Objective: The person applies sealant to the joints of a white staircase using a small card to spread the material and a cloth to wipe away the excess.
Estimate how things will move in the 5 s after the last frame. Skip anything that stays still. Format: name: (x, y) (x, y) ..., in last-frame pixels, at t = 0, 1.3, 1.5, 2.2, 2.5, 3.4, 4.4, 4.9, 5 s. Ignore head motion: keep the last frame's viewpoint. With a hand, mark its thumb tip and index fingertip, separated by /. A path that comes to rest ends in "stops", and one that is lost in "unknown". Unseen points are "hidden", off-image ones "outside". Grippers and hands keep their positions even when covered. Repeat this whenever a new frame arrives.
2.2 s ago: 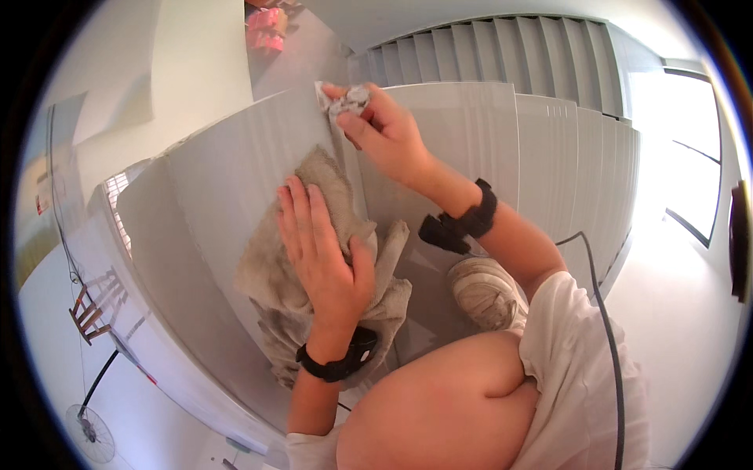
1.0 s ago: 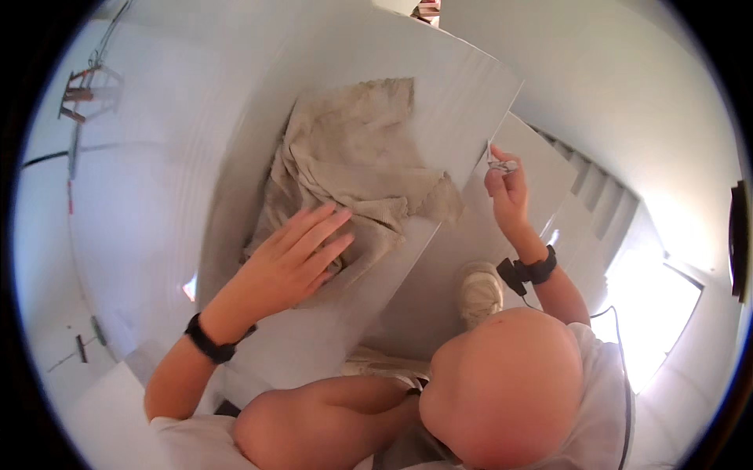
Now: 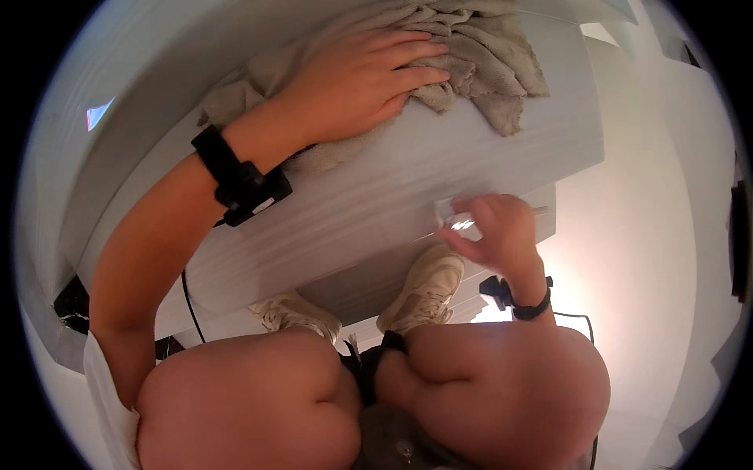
beige cloth: (394, 70) (387, 69) (385, 71) (382, 75) (363, 116) (465, 101) (499, 105) (390, 90) (380, 87)
small spreading card: (455, 217) (467, 205) (444, 224) (458, 223) (522, 211) (564, 221) (580, 223) (450, 218) (453, 213)
left hand: (397, 85)/(444, 73) (395, 84)/(442, 72) (396, 83)/(442, 70) (399, 91)/(446, 77) (349, 209)/(391, 182) (472, 178)/(511, 163) (580, 138)/(602, 134) (300, 172)/(347, 147) (282, 174)/(330, 146)
right hand: (440, 228)/(462, 210) (450, 223)/(466, 196) (437, 236)/(452, 207) (449, 239)/(468, 208) (504, 230)/(522, 206) (572, 224)/(555, 204) (594, 235)/(578, 220) (445, 226)/(459, 203) (443, 227)/(460, 197)

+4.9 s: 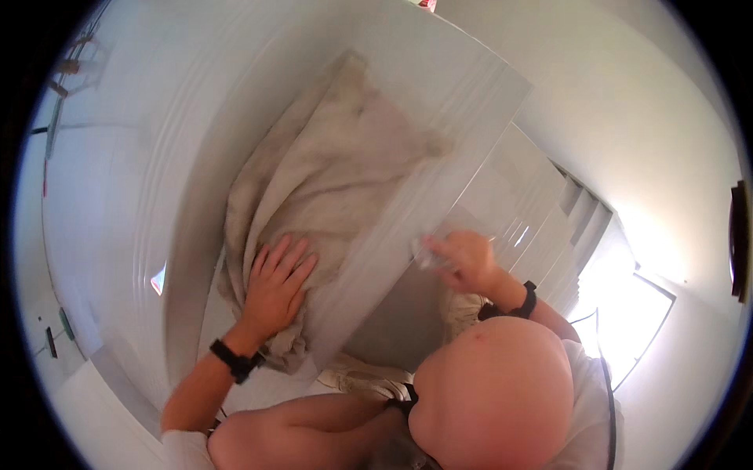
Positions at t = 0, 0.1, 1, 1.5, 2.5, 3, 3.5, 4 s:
beige cloth: (318, 194) (314, 194) (340, 165) (334, 169) (383, 150) (330, 230) (401, 154) (370, 205)
small spreading card: (428, 254) (437, 244) (419, 259) (442, 236) (515, 199) (511, 198) (531, 197) (539, 191)
left hand: (298, 287)/(314, 256) (291, 291)/(306, 260) (326, 246)/(344, 200) (365, 288)/(376, 247) (392, 278)/(425, 240) (337, 353)/(355, 329) (457, 206)/(503, 177) (362, 332)/(395, 305)
right hand: (433, 261)/(425, 240) (438, 259)/(431, 229) (436, 257)/(416, 240) (447, 243)/(444, 205) (509, 204)/(506, 182) (503, 204)/(500, 181) (523, 197)/(517, 176) (531, 192)/(524, 172)

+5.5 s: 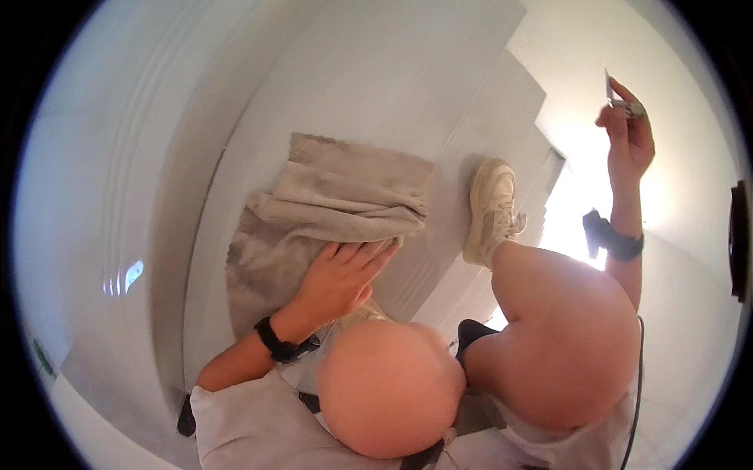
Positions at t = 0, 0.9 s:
small spreading card: (616, 99) (560, 81)
left hand: (364, 285)/(394, 244) (336, 293)/(360, 262)
right hand: (612, 108)/(608, 85) (557, 90)/(554, 72)

